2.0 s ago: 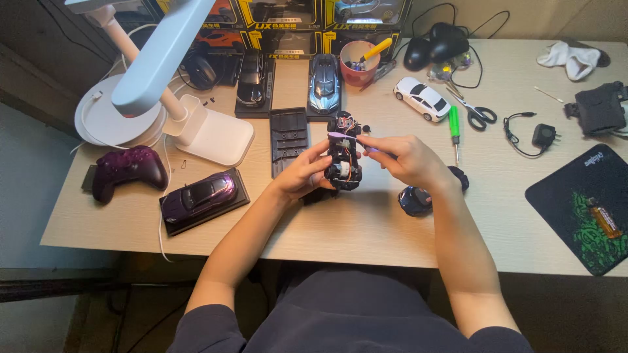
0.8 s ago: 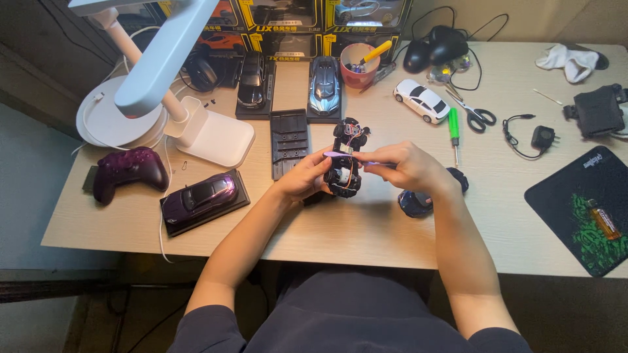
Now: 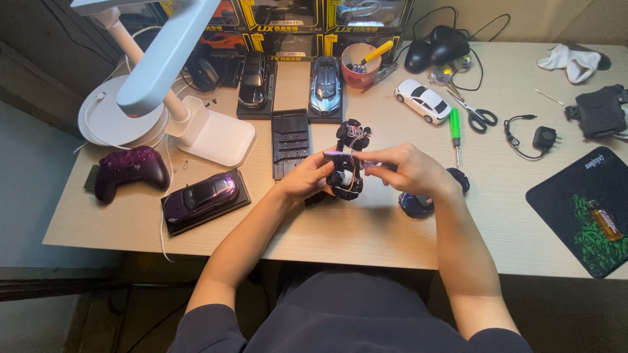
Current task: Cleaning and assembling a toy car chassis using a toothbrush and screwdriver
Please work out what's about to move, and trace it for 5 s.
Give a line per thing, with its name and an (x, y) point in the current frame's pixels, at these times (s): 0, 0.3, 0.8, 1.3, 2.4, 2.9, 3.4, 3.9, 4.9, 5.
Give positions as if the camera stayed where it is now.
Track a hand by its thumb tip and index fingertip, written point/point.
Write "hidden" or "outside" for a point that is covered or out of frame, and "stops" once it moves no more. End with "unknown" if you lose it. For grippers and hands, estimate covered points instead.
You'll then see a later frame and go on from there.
black toy car chassis with wiring: (348, 160) (343, 151) (344, 153) (341, 146) (331, 137) (332, 136) (332, 136) (329, 134) stops
purple toothbrush: (371, 162) (372, 153) (371, 160) (378, 149) (385, 153) (380, 153) (374, 161) (372, 163) (376, 162) (385, 159)
left hand: (334, 164)/(346, 146) (333, 158)/(342, 131) (332, 165)/(342, 139) (331, 149)/(341, 128) (321, 138)/(331, 120) (322, 142)/(326, 122) (323, 142)/(327, 123) (320, 140)/(324, 123) (315, 137)/(320, 121) (314, 136)/(319, 121)
right hand: (369, 170)/(355, 156) (373, 163)/(359, 145) (369, 167)/(354, 154) (377, 156)/(364, 139) (386, 161)/(371, 148) (380, 159)/(366, 144) (371, 168)/(357, 154) (370, 171)/(355, 159) (373, 168)/(362, 160) (382, 164)/(371, 156)

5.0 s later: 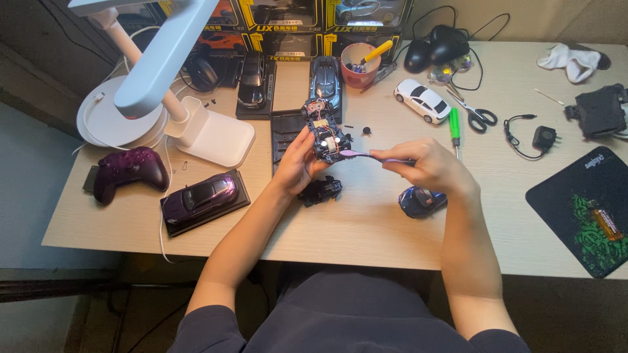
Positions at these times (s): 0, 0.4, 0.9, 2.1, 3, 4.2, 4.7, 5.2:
purple toothbrush: (385, 159) (378, 162) (387, 131) (372, 129) (366, 137) (351, 158) (357, 150) (350, 160)
left hand: (313, 136)/(319, 121) (314, 137)/(321, 120) (317, 138)/(323, 121) (317, 141)/(334, 136) (303, 139)/(336, 138) (305, 136)/(330, 134) stops
right hand: (382, 164)/(370, 156) (375, 168)/(362, 158) (382, 139)/(376, 121) (368, 137)/(359, 131) (362, 140)/(358, 126) (349, 161)/(343, 156) (355, 153)/(349, 148) (347, 163)/(343, 162)

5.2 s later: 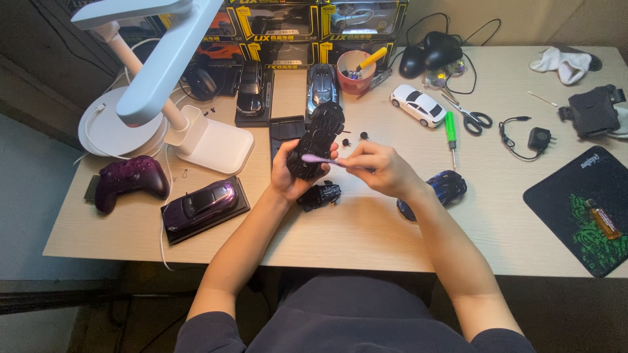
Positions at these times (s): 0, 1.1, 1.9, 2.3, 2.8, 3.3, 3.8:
purple toothbrush: (347, 165) (368, 139) (353, 154) (339, 172) (361, 141) (345, 167) (342, 172)
right hand: (344, 168)/(340, 167) (367, 143)/(363, 138) (353, 157)/(347, 154) (339, 173)/(332, 172) (362, 148)/(357, 143) (345, 170)/(336, 165) (341, 173)/(332, 170)

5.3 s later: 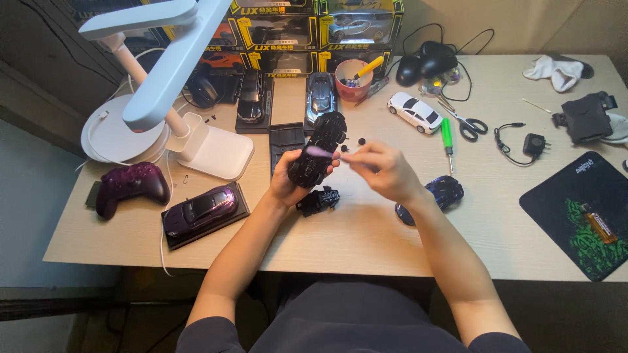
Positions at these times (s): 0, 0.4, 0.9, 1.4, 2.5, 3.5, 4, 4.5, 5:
black toy car chassis with wiring: (318, 150) (318, 151) (319, 150) (315, 147) (312, 146) (340, 154) (374, 170) (379, 176) (378, 177)
purple toothbrush: (350, 159) (342, 175) (341, 182) (343, 175) (359, 148) (400, 121) (405, 118) (396, 122) (393, 123)
left hand: (301, 149)/(327, 150) (303, 147)/(328, 147) (302, 148)/(328, 148) (298, 148)/(326, 146) (294, 146)/(322, 142) (332, 171)/(336, 155) (372, 190)/(363, 166) (375, 199)/(368, 176) (381, 196)/(366, 171)
right hand: (351, 163)/(343, 161) (342, 176)/(333, 174) (339, 182)/(332, 179) (342, 177)/(337, 173) (359, 154)/(356, 149) (399, 127)/(402, 118) (403, 125)/(405, 116) (397, 128)/(398, 117) (394, 128)/(394, 119)

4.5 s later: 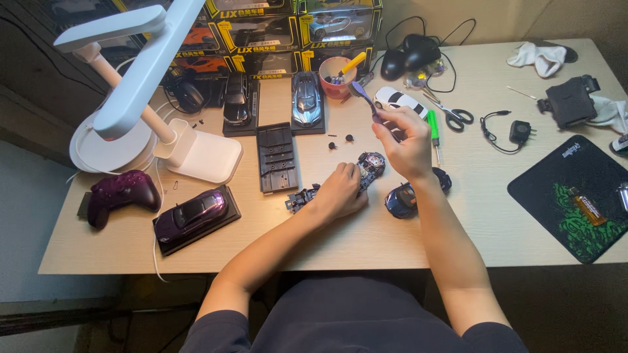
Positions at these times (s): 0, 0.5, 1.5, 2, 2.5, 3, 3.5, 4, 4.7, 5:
purple toothbrush: (378, 117) (372, 119) (371, 124) (386, 116) (400, 140) (397, 138) (393, 146) (389, 143) stops
small black toy car interior piece: (302, 199) (302, 199) hidden hidden (316, 194) (315, 197) (322, 190) (343, 176) (377, 156) (375, 158)
left hand: (365, 194)/(356, 172) (369, 191)/(354, 167) (333, 199)/(335, 195) (339, 193)/(338, 194) (322, 203)/(316, 180) (316, 213)/(307, 194) (325, 206)/(311, 186) (366, 183)/(354, 166) (370, 169)/(368, 145) (357, 157)/(382, 146)
right hand: (378, 122)/(379, 112) (376, 123)/(375, 113) (372, 128)/(371, 116) (388, 122)/(390, 111) (405, 142)/(403, 138) (400, 143)/(400, 135) (399, 137)/(401, 129) (393, 140)/(396, 133) (382, 133)/(382, 126) (383, 136)/(371, 132)

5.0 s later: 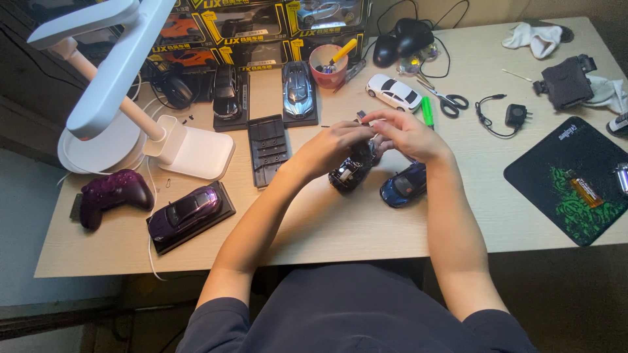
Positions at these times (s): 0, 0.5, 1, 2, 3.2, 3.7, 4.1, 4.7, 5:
black toy car chassis with wiring: (353, 168) (353, 168) (353, 168) (353, 168) (359, 164) (356, 145) (331, 144) (317, 147) (318, 148)
small black toy car interior piece: (366, 147) (367, 144) (361, 150) hidden (351, 173) (351, 159) (337, 157) (333, 160) (333, 161)
left hand: (350, 147)/(375, 134) (341, 133)/(363, 123) (358, 163)/(345, 150) (360, 169)/(353, 163) (365, 162)/(352, 160) (351, 142)/(351, 144) (331, 140)/(332, 142) stops
right hand: (376, 124)/(364, 120) (371, 126)/(371, 122) (366, 131)/(370, 123) (378, 121)/(381, 117) (374, 130)/(376, 127) (371, 123)/(375, 120) (340, 135)/(339, 142) (339, 138)/(336, 143) (332, 141)/(334, 149)

